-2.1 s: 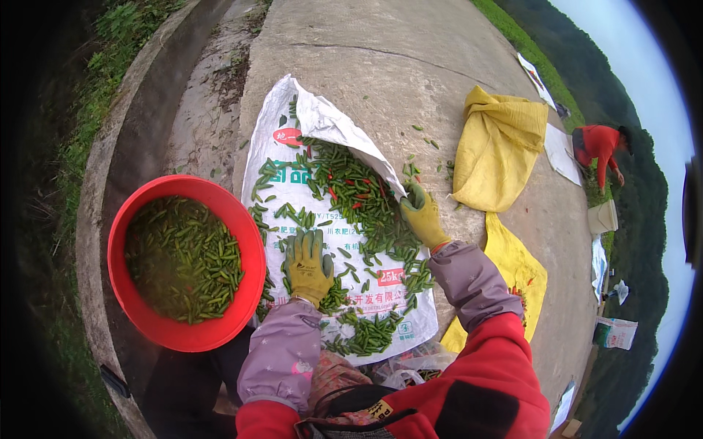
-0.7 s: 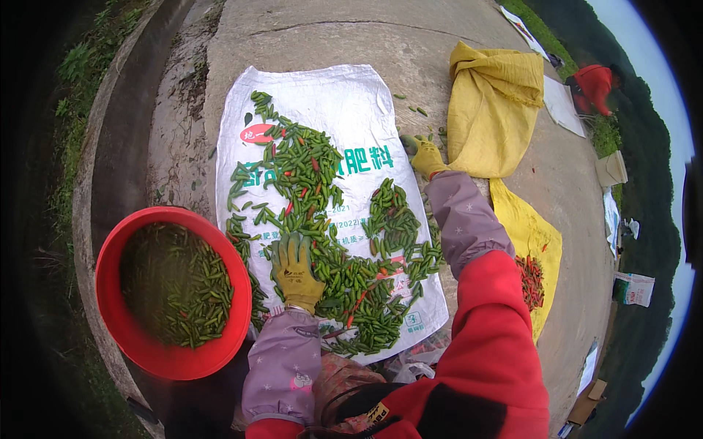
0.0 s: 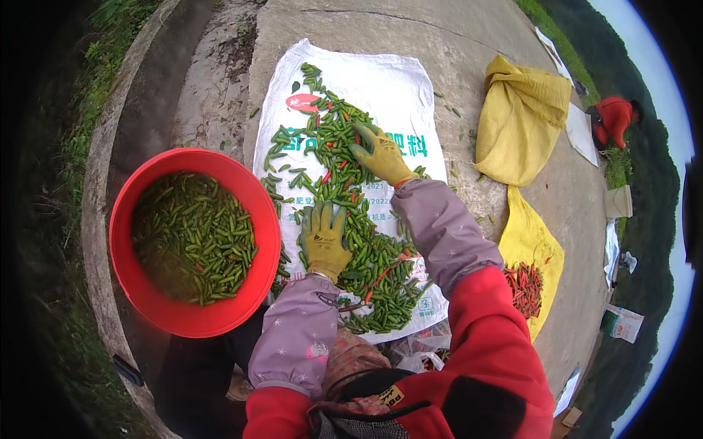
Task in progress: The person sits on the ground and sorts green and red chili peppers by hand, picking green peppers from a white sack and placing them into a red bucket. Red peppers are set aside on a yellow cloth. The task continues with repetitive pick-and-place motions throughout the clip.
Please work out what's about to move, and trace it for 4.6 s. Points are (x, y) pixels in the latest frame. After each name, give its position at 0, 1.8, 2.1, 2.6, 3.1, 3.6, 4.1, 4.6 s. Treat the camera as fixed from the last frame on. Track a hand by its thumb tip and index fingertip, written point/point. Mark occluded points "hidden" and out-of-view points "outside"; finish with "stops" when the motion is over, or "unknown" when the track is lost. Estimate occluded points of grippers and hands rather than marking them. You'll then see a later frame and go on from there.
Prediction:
small red chili pepper: hidden (315, 274) (321, 268) (320, 269) (320, 269) (319, 263) (318, 259) (329, 269)
dark red chili pepper: hidden (343, 318) (343, 318) (341, 311) (339, 303) (320, 272) (302, 261) (324, 278)
red chili pepper: hidden hidden hidden hidden (360, 285) (366, 293) (384, 294) (368, 289)
left hand: (348, 240)/(341, 208) (323, 289)/(321, 275) (330, 293)/(335, 288) (340, 305)/(339, 295) (328, 289)/(336, 278) (308, 257)/(317, 249) (317, 260)/(304, 246) (328, 271)/(327, 261)
right hand: (356, 149)/(357, 126) (399, 283)/(385, 277) (395, 273)/(400, 257) (368, 284)/(370, 273) (361, 291)/(365, 277) (362, 303)/(369, 285) (386, 284)/(378, 292) (373, 274)/(353, 273)

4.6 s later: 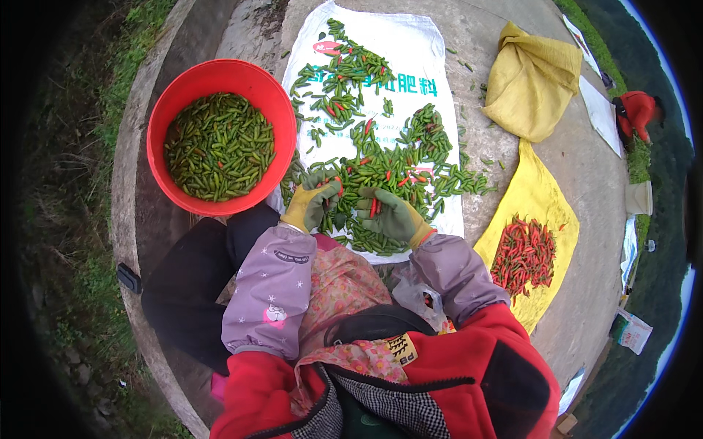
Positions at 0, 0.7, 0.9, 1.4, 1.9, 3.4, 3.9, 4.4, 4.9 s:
small red chili pepper: (339, 187) (361, 205) (417, 206) hidden hidden hidden hidden hidden hidden
dark red chili pepper: (332, 192) (360, 216) (420, 215) hidden hidden hidden hidden hidden hidden
red chili pepper: (373, 207) (354, 206) (415, 201) hidden hidden hidden hidden hidden hidden
red chili pepper: hidden hidden hidden hidden hidden (366, 161) (374, 164) (375, 189) (357, 199)
red chili pepper: hidden hidden hidden hidden hidden (348, 173) (343, 175) (337, 177) (362, 202)
left hand: (337, 184)/(338, 178) (344, 195)/(343, 177) (345, 191)/(340, 177) (390, 208)/(398, 202) (381, 218)/(385, 200) (331, 177)/(321, 170) (344, 170)/(340, 163) (324, 173)/(337, 166) (334, 186)/(364, 185)
right hand: (379, 192)/(361, 192) (368, 187)/(349, 187) (425, 191)/(409, 191) (550, 243)/(543, 238) (545, 236)/(533, 231) (383, 164)/(383, 154) (378, 172)/(377, 175) (385, 181)/(365, 173) (348, 207)/(351, 186)

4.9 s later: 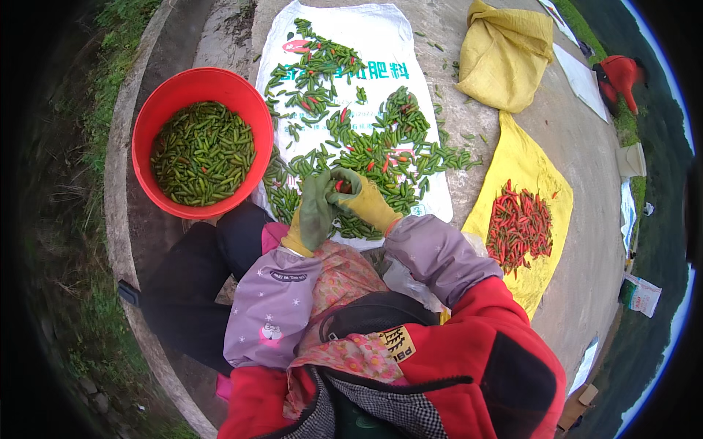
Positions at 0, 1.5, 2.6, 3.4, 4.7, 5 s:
pair of red chili peppers: hidden hidden (322, 193) hidden (302, 204) (305, 203)
left hand: (313, 175)/(344, 172) (361, 188)/(360, 171) (311, 171)/(319, 165) (332, 163)/(336, 161) (287, 186)/(296, 179) (290, 182)/(301, 174)
right hand: (331, 196)/(333, 175) (391, 191)/(390, 175) (346, 64)/(354, 53) (300, 69)/(309, 55) (357, 152)/(351, 150) (366, 217)/(366, 205)

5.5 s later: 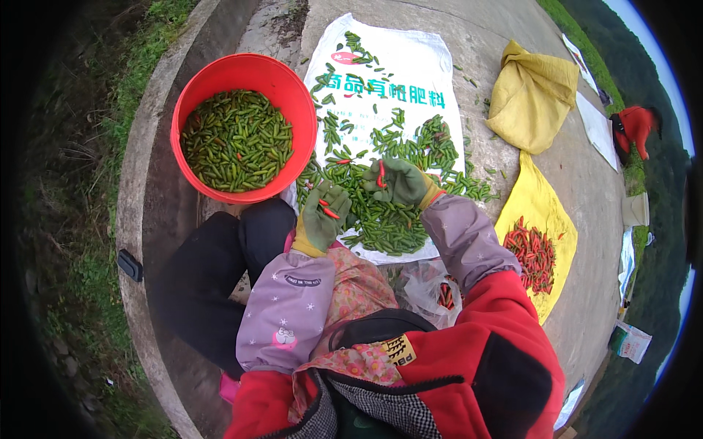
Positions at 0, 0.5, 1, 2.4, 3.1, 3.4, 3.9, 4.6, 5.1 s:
red chili pepper: (381, 175) (347, 159) (357, 174) hidden hidden hidden hidden hidden hidden
red chili pepper: (343, 162) (343, 166) (347, 180) hidden hidden hidden hidden hidden hidden
left hand: (319, 186)/(326, 187) (313, 189)/(324, 184) (321, 183)/(332, 179) (388, 195)/(396, 178) (377, 187)/(378, 173) (384, 178)/(386, 172) (393, 181)/(391, 176) (371, 187)/(371, 181) (366, 191)/(370, 189)
right hand: (391, 160)/(373, 165) (351, 166)/(349, 155) (350, 182)/(348, 188) (441, 196)/(444, 185) (445, 207)/(441, 205) (529, 247)/(527, 245) (554, 133)/(554, 129) (437, 139)/(450, 125) (426, 141)/(425, 138)

